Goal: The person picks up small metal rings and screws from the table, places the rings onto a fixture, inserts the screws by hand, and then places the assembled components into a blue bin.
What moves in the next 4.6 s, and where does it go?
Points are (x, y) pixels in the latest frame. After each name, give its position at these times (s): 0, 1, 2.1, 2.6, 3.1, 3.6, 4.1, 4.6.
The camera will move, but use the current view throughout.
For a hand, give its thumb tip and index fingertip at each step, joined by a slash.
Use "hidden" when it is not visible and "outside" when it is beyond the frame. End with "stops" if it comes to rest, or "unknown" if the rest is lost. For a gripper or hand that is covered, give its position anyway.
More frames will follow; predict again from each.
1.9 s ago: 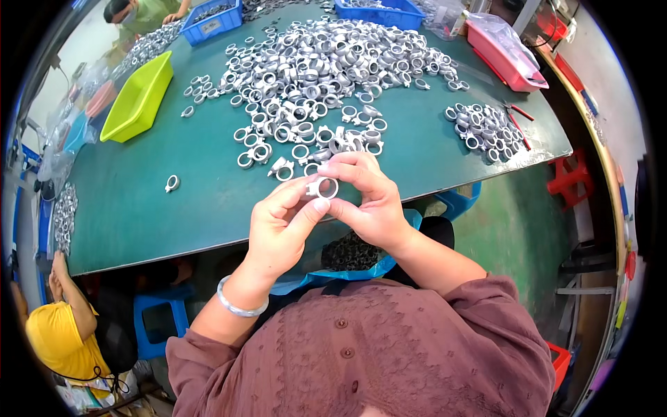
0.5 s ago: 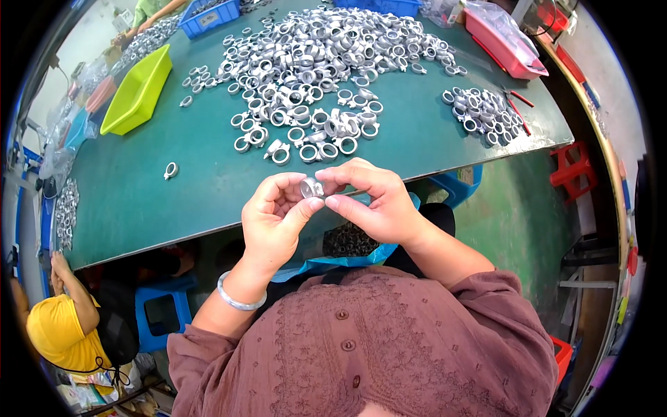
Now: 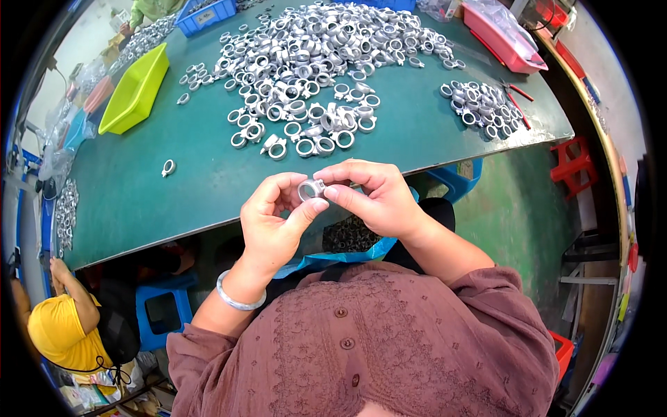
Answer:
silver metal ring clamp: (311, 191) (322, 188) (440, 111) stops
silver metal ring clamp: hidden hidden (351, 118) (318, 182) (312, 189) stops
left hand: (320, 204)/(307, 180) (317, 197)/(310, 188) (312, 208)/(314, 198) (305, 184)/(320, 176) (303, 187)/(319, 184) (298, 187)/(308, 190) (282, 183)/(310, 190) (292, 191)/(307, 193)
right hand: (332, 193)/(318, 177) (335, 189)/(323, 178) (348, 128)/(347, 106) (327, 195)/(319, 170) (322, 203)/(312, 178) (327, 192)/(312, 168) (329, 190)/(314, 168) (331, 182)/(312, 168)

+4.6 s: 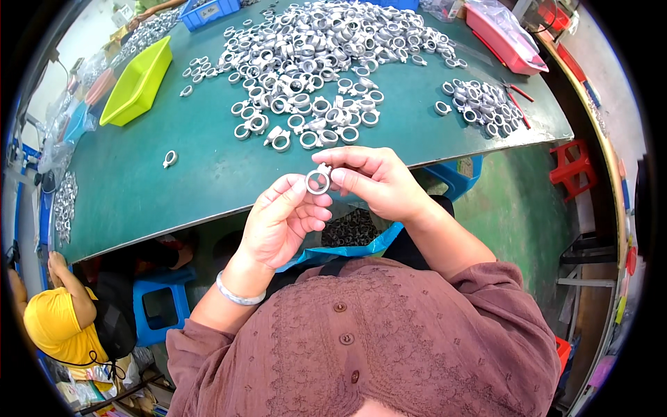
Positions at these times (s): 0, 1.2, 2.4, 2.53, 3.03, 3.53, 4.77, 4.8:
silver metal ring clamp: (318, 181) (322, 187) (348, 140) (360, 119) (371, 112) (425, 82) hidden hidden
left hand: (296, 182)/(311, 184) (322, 205)/(306, 166) (321, 182)/(317, 160) (315, 179)/(317, 163) (312, 177)/(319, 165) (306, 178)/(313, 166) (319, 168)/(322, 146) (321, 168)/(325, 145)
right hand: (336, 174)/(317, 159) (339, 177)/(324, 164) (359, 133)/(348, 119) (370, 116)/(358, 102) (378, 103)/(365, 94) (430, 76)/(420, 66) (343, 168)/(341, 156) (339, 176)/(336, 164)

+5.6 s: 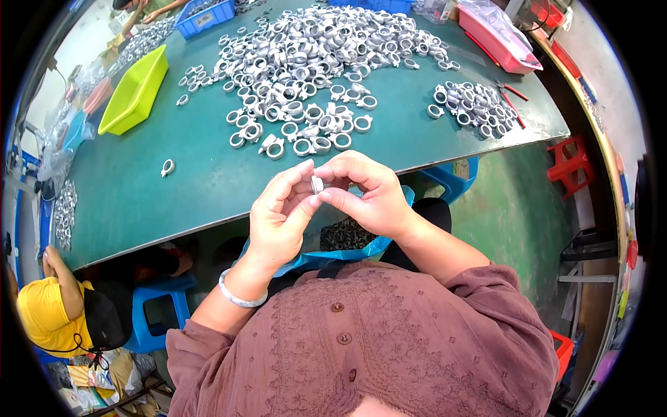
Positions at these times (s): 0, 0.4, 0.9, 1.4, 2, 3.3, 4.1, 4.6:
silver metal ring clamp: (317, 186) (314, 186) (317, 188) (316, 192) (317, 197) (294, 207) (293, 213) (293, 216)
silver metal ring clamp: (322, 144) (322, 144) (322, 144) (322, 144) (322, 144) (315, 192) (322, 192) (320, 200)
left hand: (318, 199)/(313, 164) (315, 201)/(300, 159) (316, 205)/(301, 164) (316, 215)/(315, 183) (321, 214)/(307, 175) (324, 207)/(318, 175) (313, 200)/(313, 187) (327, 216)/(318, 193)
right hand: (327, 195)/(321, 176) (327, 198)/(319, 177) (333, 183)/(320, 173) (335, 191)/(323, 179) (335, 195)/(323, 179) (330, 198)/(324, 181) (337, 190)/(327, 181) (339, 200)/(326, 170)

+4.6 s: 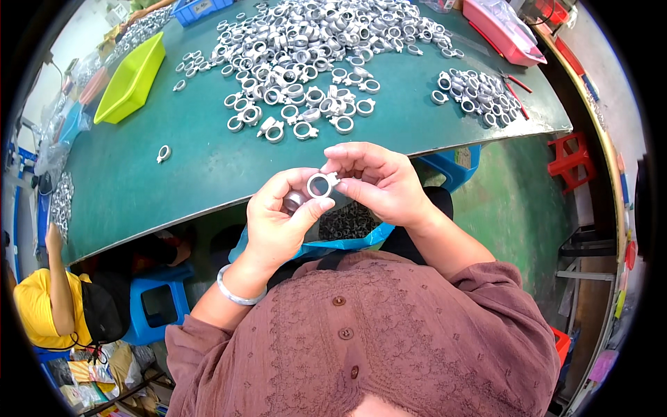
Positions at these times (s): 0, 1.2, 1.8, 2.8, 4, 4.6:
silver metal ring clamp: (293, 201) hidden hidden hidden (299, 222) hidden
left hand: (328, 201)/(319, 177) (323, 194)/(318, 159) (325, 195)/(316, 165) (322, 201)/(308, 160) (298, 181)/(321, 167) (307, 186)/(315, 164)
right hand: (341, 184)/(328, 152) (334, 187)/(331, 175) (334, 187)/(327, 172) (345, 175)/(332, 148) (330, 186)/(324, 162) (332, 186)/(329, 173)

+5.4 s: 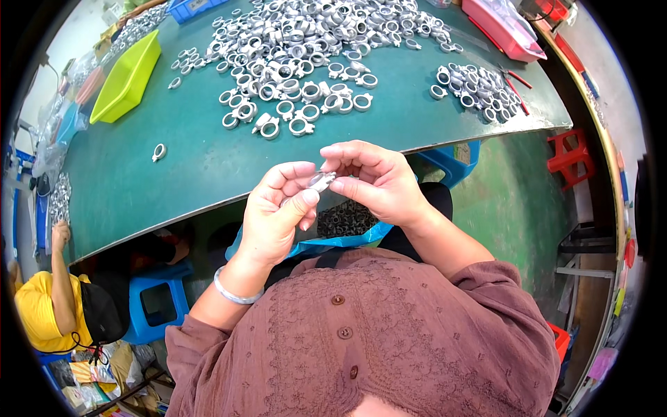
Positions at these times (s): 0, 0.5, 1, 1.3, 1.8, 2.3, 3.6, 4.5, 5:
silver metal ring clamp: hidden (284, 206) (281, 208) (283, 215) (278, 194) (280, 200) (283, 204) (284, 206) (288, 207)
silver metal ring clamp: (320, 181) (316, 183) (306, 186) (296, 203) hidden hidden hidden hidden hidden
silver metal ring clamp: hidden hidden hidden (312, 111) (305, 155) (308, 173) (317, 183) (315, 186) (309, 195)
left hand: (313, 191)/(310, 167) (319, 199)/(295, 155) (309, 201)/(304, 168) (284, 183)/(304, 180) (308, 178)/(293, 143) (316, 190)/(307, 158) (316, 196)/(306, 162) (321, 203)/(301, 159) (322, 204)/(317, 181)
right hand: (336, 184)/(326, 153) (338, 185)/(326, 149) (342, 147)/(336, 130) (324, 118)/(319, 110) (321, 168)/(319, 159) (330, 186)/(324, 166) (334, 186)/(328, 165) (334, 185)/(324, 153) (330, 196)/(314, 167)

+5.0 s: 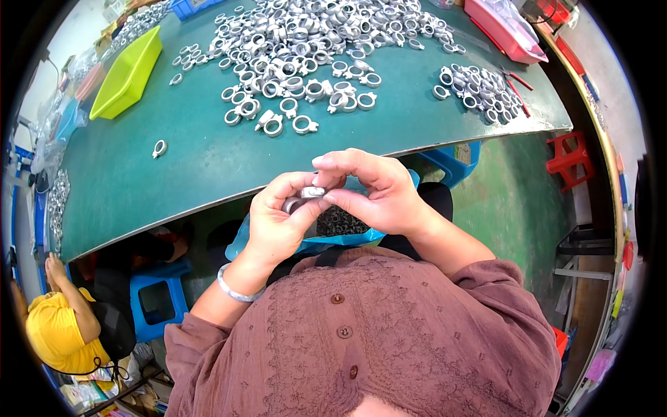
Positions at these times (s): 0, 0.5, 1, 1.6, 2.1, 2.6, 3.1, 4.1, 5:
silver metal ring clamp: (291, 204) (308, 212) hidden hidden hidden hidden hidden hidden hidden
silver metal ring clamp: (313, 193) (313, 207) hidden hidden hidden hidden hidden hidden hidden
silver metal ring clamp: (302, 124) (303, 124) (296, 168) (301, 184) (308, 184) (314, 176) (315, 167) (322, 172) hidden
left hand: (325, 202)/(320, 179) (321, 214)/(319, 198) (281, 164)/(294, 158) (292, 173)/(307, 170) (291, 176)/(304, 170) (300, 181)/(309, 172) (306, 180)/(309, 163) (316, 188)/(316, 172) (313, 188)/(321, 177)
right hand: (334, 194)/(319, 164) (316, 132)/(320, 119) (315, 176)/(313, 160) (317, 192)/(313, 173) (324, 192)/(316, 172) (330, 174)/(320, 163) (330, 160)/(316, 152) (333, 162)/(323, 158) (434, 78)/(431, 70)

